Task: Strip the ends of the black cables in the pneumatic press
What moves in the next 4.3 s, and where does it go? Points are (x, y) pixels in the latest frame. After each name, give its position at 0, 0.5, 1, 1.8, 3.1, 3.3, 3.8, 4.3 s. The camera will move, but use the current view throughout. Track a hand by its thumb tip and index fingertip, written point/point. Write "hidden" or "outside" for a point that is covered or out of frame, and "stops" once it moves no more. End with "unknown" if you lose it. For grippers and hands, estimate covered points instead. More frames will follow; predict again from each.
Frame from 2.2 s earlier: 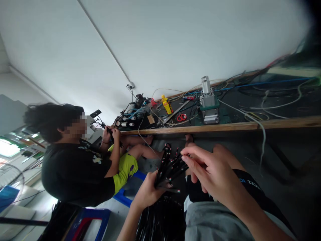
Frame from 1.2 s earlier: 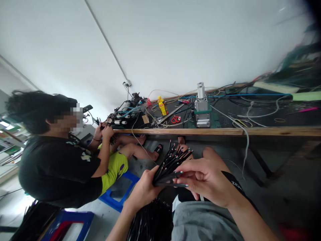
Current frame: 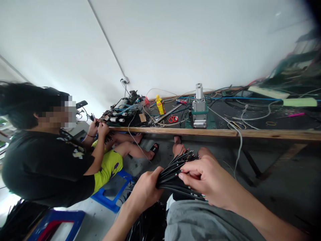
bundle of black cables: (172, 175) (172, 172) (173, 172) (174, 170) (179, 173) (179, 173) (182, 175) (182, 177)
left hand: (157, 188)/(162, 182) (158, 185)/(164, 179) (161, 184)/(165, 180) (164, 182)/(166, 180) (166, 188)/(170, 181) (168, 189)/(170, 181) (171, 190)/(173, 182) (170, 191)/(173, 184)
right hand: (179, 175)/(198, 184) (189, 173)/(187, 181) (192, 170)/(188, 175) (198, 165)/(196, 174) (193, 164)/(191, 165) (192, 164)/(184, 159) (193, 163)/(195, 166) (190, 165)/(193, 176)

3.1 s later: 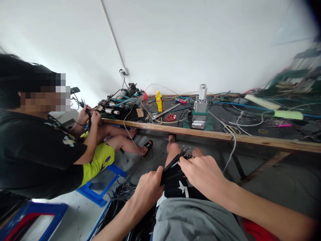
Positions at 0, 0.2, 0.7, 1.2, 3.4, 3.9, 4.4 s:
bundle of black cables: (172, 171) (171, 171) (174, 173) (174, 175) (153, 181) (153, 180) (156, 180)
right hand: (187, 163)/(184, 164) (185, 163)/(178, 158) (186, 163)/(188, 165) (183, 164)/(185, 175) (162, 168)/(165, 179) (165, 166)/(168, 173) (171, 166)/(171, 172)

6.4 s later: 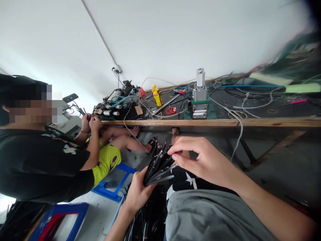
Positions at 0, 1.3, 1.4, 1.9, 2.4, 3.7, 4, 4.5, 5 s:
bundle of black cables: (157, 167) (165, 175) (162, 180) (164, 181) (166, 177) (175, 166) (179, 165) (178, 169) (185, 172)
right hand: (174, 154)/(168, 158) (173, 170)/(179, 171) (172, 173)/(180, 175) (173, 181)/(177, 187) (181, 157)/(180, 165) (192, 160)/(197, 168) (198, 157)/(205, 167) (192, 161)/(198, 167) (195, 138)/(199, 148)

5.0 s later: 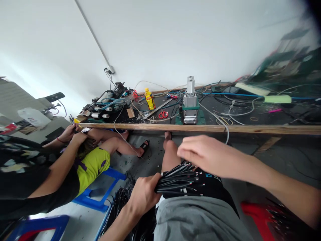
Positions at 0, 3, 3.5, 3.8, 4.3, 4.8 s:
bundle of black cables: (173, 181) hidden (95, 206) (107, 198) (123, 187) (131, 183)
right hand: (182, 148)/(185, 158) (96, 229)/(86, 208) (121, 200)/(126, 198) (132, 186)/(130, 193) (141, 178)/(140, 184) (148, 181)/(143, 178)

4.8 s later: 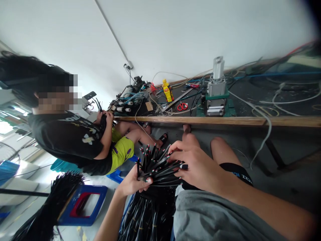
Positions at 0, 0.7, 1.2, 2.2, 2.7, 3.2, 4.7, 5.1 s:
bundle of black cables: (155, 169) (156, 171) (160, 169) (160, 165) (161, 165) (161, 158) (251, 115) (212, 131)
left hand: (154, 179)/(145, 186) (154, 181)/(144, 188) (159, 179)/(149, 185) (160, 175)/(149, 180) (162, 175)/(150, 182) (160, 168)/(149, 177) (216, 138)/(217, 127) (221, 149)/(215, 145)
right hand: (171, 169)/(166, 166) (177, 162)/(176, 167) (175, 177)/(172, 173) (179, 162)/(177, 158) (174, 162)/(171, 164) (189, 141)/(185, 137) unknown

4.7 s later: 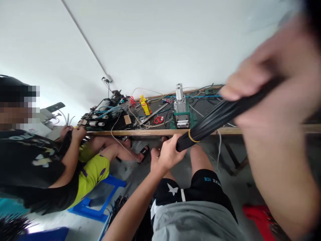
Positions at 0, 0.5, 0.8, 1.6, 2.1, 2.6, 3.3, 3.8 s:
bundle of black cables: (203, 129) (181, 142) (172, 140) (169, 137) (170, 137) (169, 133) stops
left hand: (183, 148)/(182, 139) (190, 158)/(186, 154) (181, 146)/(180, 150) (179, 140)/(179, 143) (183, 141)/(181, 142) (182, 135)/(181, 136) (181, 133)/(180, 134) (180, 133)/(180, 133)

